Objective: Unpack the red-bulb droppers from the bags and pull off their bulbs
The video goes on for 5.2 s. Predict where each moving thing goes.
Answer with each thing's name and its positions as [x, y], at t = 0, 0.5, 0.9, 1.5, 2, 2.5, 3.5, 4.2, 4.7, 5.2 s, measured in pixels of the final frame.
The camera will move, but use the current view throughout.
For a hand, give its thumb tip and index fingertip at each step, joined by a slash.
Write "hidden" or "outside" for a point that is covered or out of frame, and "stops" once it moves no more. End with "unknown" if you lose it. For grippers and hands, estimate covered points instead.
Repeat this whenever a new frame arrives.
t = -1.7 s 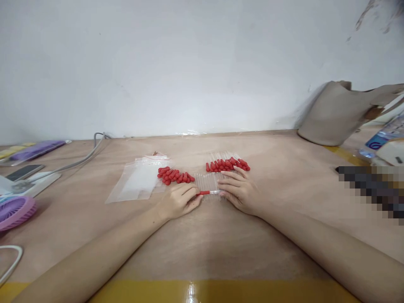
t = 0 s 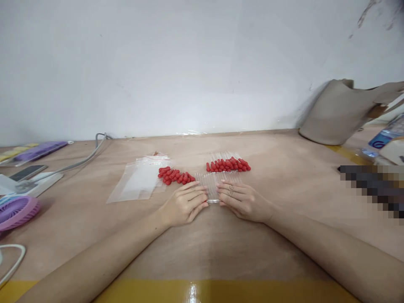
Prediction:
clear glass dropper tube: [215, 201] [228, 179] [232, 185] hidden hidden hidden hidden hidden hidden hidden
red rubber bulb: [208, 167] [208, 167] [208, 167] [208, 167] [208, 167] [208, 167] [202, 188] hidden hidden hidden
clear glass dropper tube: hidden hidden hidden hidden hidden hidden [215, 190] [214, 194] [214, 198] [215, 203]
left hand: [206, 203]/[210, 202] [185, 181]/[191, 175] [179, 167]/[183, 163] [192, 181]/[191, 178] [192, 185]/[190, 171] [203, 167]/[200, 168] [195, 190]/[203, 184] [209, 197]/[212, 192] [210, 201]/[214, 198] [208, 205]/[213, 204]
right hand: [223, 204]/[217, 200] [231, 183]/[226, 179] [232, 179]/[229, 180] [222, 190]/[223, 183] [219, 198]/[220, 183] [222, 193]/[223, 184] [223, 195]/[220, 174] [219, 196]/[214, 190] [218, 202]/[213, 199] [219, 207]/[215, 204]

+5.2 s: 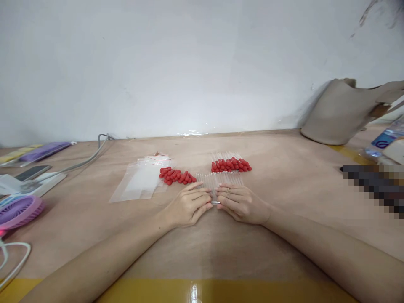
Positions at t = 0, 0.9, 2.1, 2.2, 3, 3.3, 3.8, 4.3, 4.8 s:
red rubber bulb: hidden [208, 200] [209, 204] [208, 202] [208, 204] [208, 204] [206, 204] [166, 158] [169, 172]
clear glass dropper tube: [215, 203] [214, 199] [215, 204] [214, 202] [215, 203] [214, 203] [216, 203] [229, 173] [231, 181]
left hand: [209, 205]/[213, 204] [210, 204]/[213, 198] [210, 205]/[213, 204] [209, 204]/[213, 202] [211, 204]/[208, 205] [209, 203]/[206, 208] [208, 206]/[207, 207] [165, 162]/[170, 158] [176, 170]/[172, 170]
right hand: [219, 207]/[216, 204] [217, 204]/[212, 197] [219, 207]/[217, 202] [219, 206]/[216, 202] [218, 207]/[217, 205] [220, 207]/[217, 202] [226, 205]/[219, 202] [236, 178]/[231, 172] [234, 179]/[231, 180]

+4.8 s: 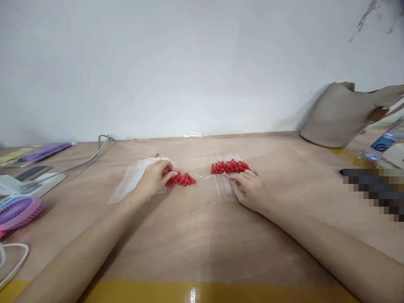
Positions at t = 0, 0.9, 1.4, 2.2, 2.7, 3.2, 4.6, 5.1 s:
red rubber bulb: [213, 169] [215, 167] [214, 159] [206, 195] [211, 199] hidden [163, 165] [162, 166]
clear glass dropper tube: hidden hidden [221, 156] [218, 195] [216, 198] [214, 203] [227, 183] hidden
left hand: [176, 172]/[172, 172] [219, 171]/[218, 165] [215, 160]/[217, 159] [199, 198]/[208, 192] [211, 203]/[217, 196] [211, 206]/[215, 202] [174, 166]/[167, 169] [172, 162]/[166, 171]
right hand: [234, 182]/[231, 182] [226, 194]/[228, 185] [228, 188]/[229, 183] [224, 196]/[220, 194] [219, 200]/[216, 195] [221, 205]/[217, 204] [230, 185]/[226, 186] [218, 194]/[223, 187]

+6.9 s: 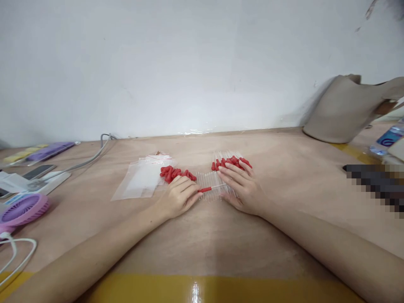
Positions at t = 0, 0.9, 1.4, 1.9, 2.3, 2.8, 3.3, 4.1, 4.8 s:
red rubber bulb: [205, 189] [209, 198] [186, 186] [168, 177] [155, 171] hidden hidden hidden hidden
clear glass dropper tube: [219, 187] [215, 196] [214, 199] [224, 186] [232, 181] hidden hidden hidden hidden
red rubber bulb: hidden [213, 167] [213, 167] [213, 167] [213, 167] [213, 167] [213, 167] [203, 160] [203, 193]
clear glass dropper tube: hidden hidden hidden hidden hidden hidden hidden [208, 151] [217, 193]
left hand: [201, 194]/[202, 191] [210, 201]/[216, 194] [209, 203]/[212, 198] [182, 180]/[186, 176] [161, 170]/[157, 169] [159, 163]/[155, 164] [205, 168]/[202, 169] [204, 162]/[198, 168] [206, 198]/[208, 186]
right hand: [222, 192]/[217, 175] [217, 198]/[212, 196] [220, 202]/[217, 199] [229, 187]/[226, 185] [235, 179]/[230, 176] [228, 180]/[228, 181] [221, 187]/[225, 182] [226, 182]/[227, 180] [221, 194]/[216, 191]

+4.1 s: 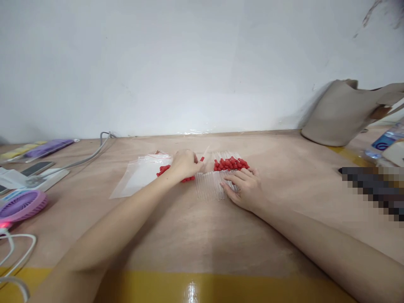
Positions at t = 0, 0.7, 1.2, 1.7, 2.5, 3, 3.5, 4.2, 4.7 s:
red rubber bulb: [201, 160] [201, 192] [209, 195] [189, 181] [161, 162] [157, 170] hidden hidden hidden
clear glass dropper tube: [206, 151] [214, 192] [214, 194] [214, 200] [227, 173] [228, 180] hidden hidden hidden
red rubber bulb: hidden hidden hidden hidden [215, 166] [215, 166] [215, 166] [215, 164] [202, 175]
left hand: [203, 162]/[197, 168] [203, 198]/[206, 185] [211, 197]/[214, 192] [208, 202]/[211, 198] [164, 163]/[166, 163] [162, 167]/[159, 169] [179, 165]/[177, 166] [220, 163]/[213, 169] [198, 178]/[199, 177]
right hand: [223, 182]/[225, 180] [218, 193]/[214, 191] [217, 195]/[214, 194] [217, 202]/[215, 200] [232, 178]/[227, 173] [232, 177]/[229, 178] [223, 184]/[224, 182] [219, 190]/[222, 181] [222, 186]/[224, 164]

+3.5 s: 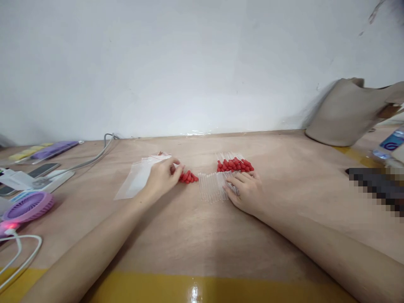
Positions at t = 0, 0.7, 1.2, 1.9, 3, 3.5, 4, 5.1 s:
red rubber bulb: [219, 167] [218, 165] [205, 176] [210, 197] hidden hidden [155, 180] [152, 181]
clear glass dropper tube: hidden hidden [220, 171] [217, 197] [215, 204] [230, 183] [233, 182] hidden
left hand: [182, 166]/[180, 167] [223, 164]/[216, 170] [201, 179]/[202, 178] [212, 201]/[216, 193] [209, 206]/[211, 203] [188, 185]/[189, 185] [165, 175]/[156, 173] [182, 172]/[181, 173]
right hand: [226, 185]/[227, 184] [223, 191]/[225, 182] [226, 187]/[227, 166] [221, 199]/[214, 194] [222, 207]/[218, 202] [232, 188]/[226, 185] [237, 179]/[233, 178] [219, 196]/[225, 186]

